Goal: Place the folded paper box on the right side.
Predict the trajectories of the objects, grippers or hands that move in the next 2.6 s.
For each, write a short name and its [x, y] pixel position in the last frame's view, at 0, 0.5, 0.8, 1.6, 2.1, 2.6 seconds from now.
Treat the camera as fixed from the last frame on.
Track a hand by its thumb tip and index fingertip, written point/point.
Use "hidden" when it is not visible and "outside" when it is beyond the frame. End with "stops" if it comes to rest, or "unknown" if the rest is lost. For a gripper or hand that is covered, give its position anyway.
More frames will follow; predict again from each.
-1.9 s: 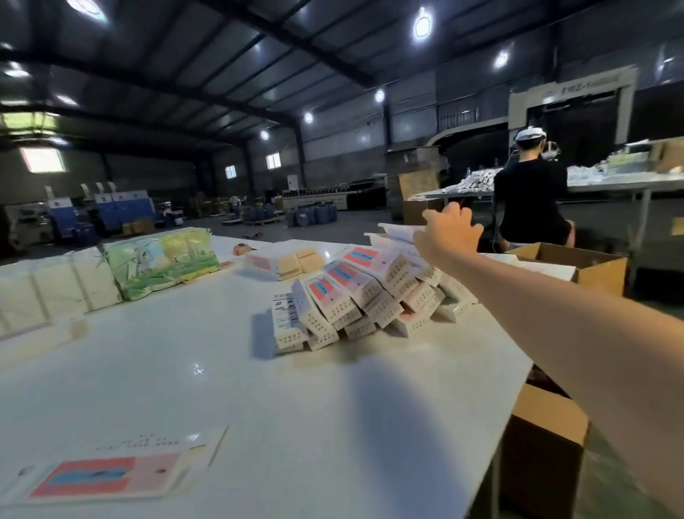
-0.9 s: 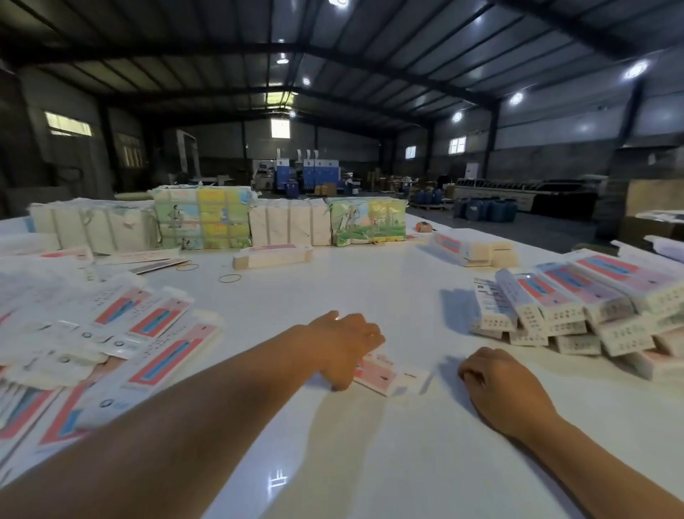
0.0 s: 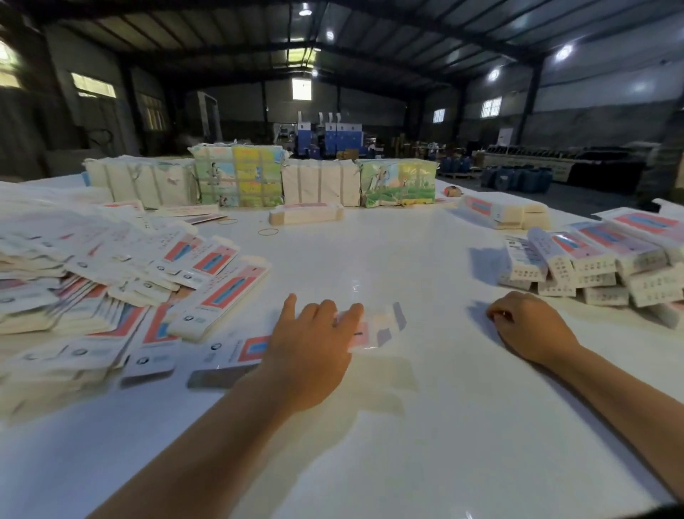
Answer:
white and pink paper box: [289, 345] [250, 345] [254, 345] [279, 342] stops
left hand: [352, 353]/[359, 298] [344, 316]/[311, 275] [341, 314]/[314, 267] [367, 318]/[339, 276] [374, 310]/[345, 266] [365, 327]/[333, 287]
right hand: [502, 316]/[494, 322] [368, 280]/[370, 299] [345, 314]/[346, 300] [360, 307]/[353, 310] [359, 304]/[356, 290] [380, 291]/[351, 288]

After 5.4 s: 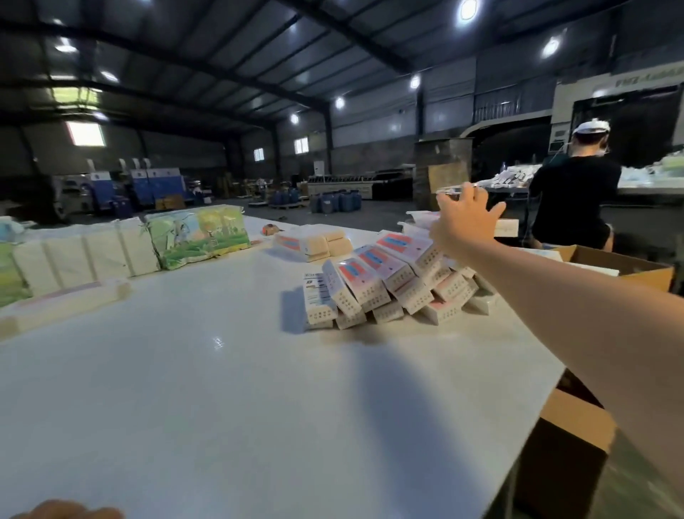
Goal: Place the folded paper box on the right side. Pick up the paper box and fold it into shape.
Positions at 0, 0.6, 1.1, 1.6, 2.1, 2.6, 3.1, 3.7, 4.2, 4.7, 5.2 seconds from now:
right hand: [443, 223]/[441, 204] [114, 495]/[109, 501] [117, 501]/[110, 517] [120, 496]/[112, 508] [127, 483]/[110, 483] [170, 401]/[151, 426] [162, 390]/[164, 400] [124, 430]/[105, 428] [146, 428]/[133, 451] [128, 419]/[141, 400] [149, 413]/[99, 449]

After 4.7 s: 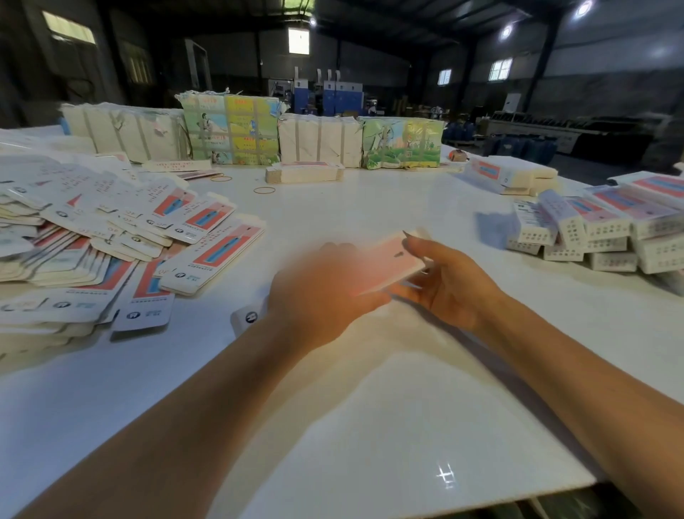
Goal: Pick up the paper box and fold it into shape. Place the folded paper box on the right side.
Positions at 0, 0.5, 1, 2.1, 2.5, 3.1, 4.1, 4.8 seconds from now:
white and pink paper box: [337, 278] [336, 282] [339, 279] [323, 283] outside outside stops
left hand: [389, 286]/[356, 249] [386, 284]/[354, 243] [390, 282]/[358, 236] [374, 295]/[348, 241] unknown
right hand: [401, 243]/[397, 239] [410, 246]/[385, 252] [414, 246]/[391, 252] [379, 291]/[374, 242] outside [679, 69]/[667, 48] [404, 290]/[402, 300] [403, 284]/[409, 298]

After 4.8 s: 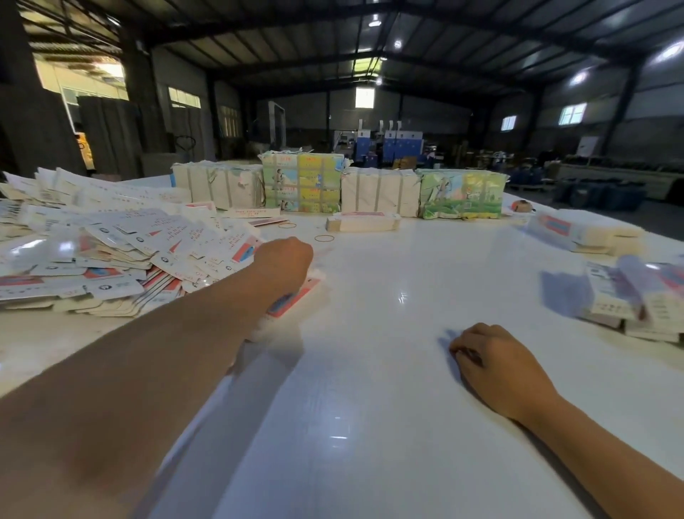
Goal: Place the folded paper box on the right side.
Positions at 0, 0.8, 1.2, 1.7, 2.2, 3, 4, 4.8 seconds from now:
white and pink paper box: [280, 300] [408, 348] [400, 354] [392, 349] [388, 357] [389, 362] [394, 370] [375, 358]
left hand: [286, 271]/[295, 264] [378, 360]/[399, 341] [426, 381]/[388, 319] [432, 362]/[379, 314] [436, 377]/[381, 340] [444, 373]/[387, 338] [456, 381]/[397, 344] [417, 376]/[387, 331]
right hand: [456, 350]/[462, 366] [503, 298]/[483, 332] [473, 339]/[456, 335] [466, 328]/[449, 313] [465, 333]/[456, 337] [469, 311]/[446, 335] [468, 313]/[461, 326] [439, 368]/[431, 314]

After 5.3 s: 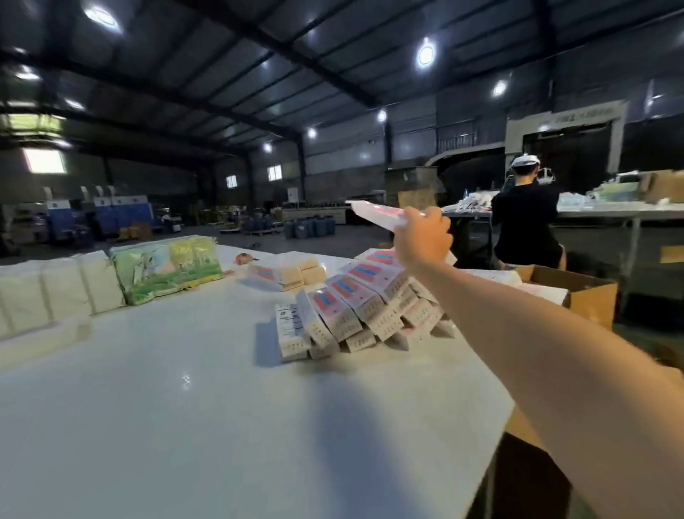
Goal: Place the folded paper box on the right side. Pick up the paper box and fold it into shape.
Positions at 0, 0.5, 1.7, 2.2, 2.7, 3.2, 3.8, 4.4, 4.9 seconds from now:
white and pink paper box: [288, 355] [399, 257] hidden hidden hidden hidden hidden hidden hidden

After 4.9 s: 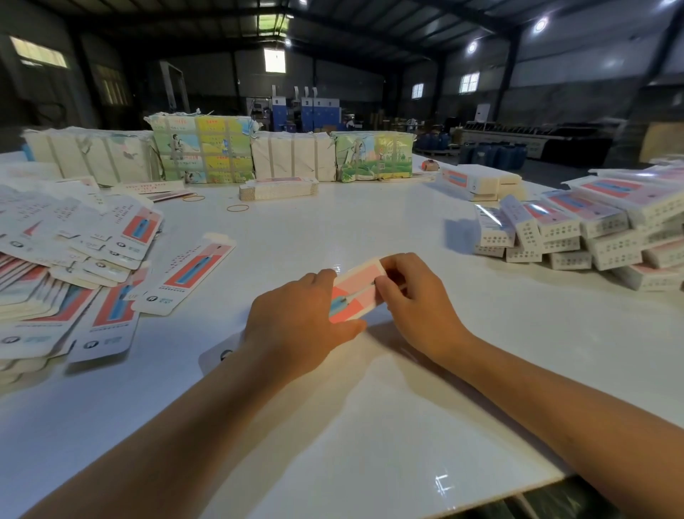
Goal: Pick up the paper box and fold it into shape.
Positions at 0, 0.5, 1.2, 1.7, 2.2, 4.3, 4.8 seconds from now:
white and pink paper box: [318, 308] [322, 310] [320, 309] [320, 311] [321, 314] [480, 88] outside
left hand: [363, 310]/[335, 266] [375, 310]/[345, 272] [370, 313]/[344, 261] [356, 344]/[327, 290] [367, 330]/[334, 282] unknown
right hand: [380, 273]/[373, 272] [383, 268]/[375, 275] [392, 257]/[369, 270] [401, 271]/[377, 280] [400, 253]/[381, 247] [516, 154]/[524, 114] outside

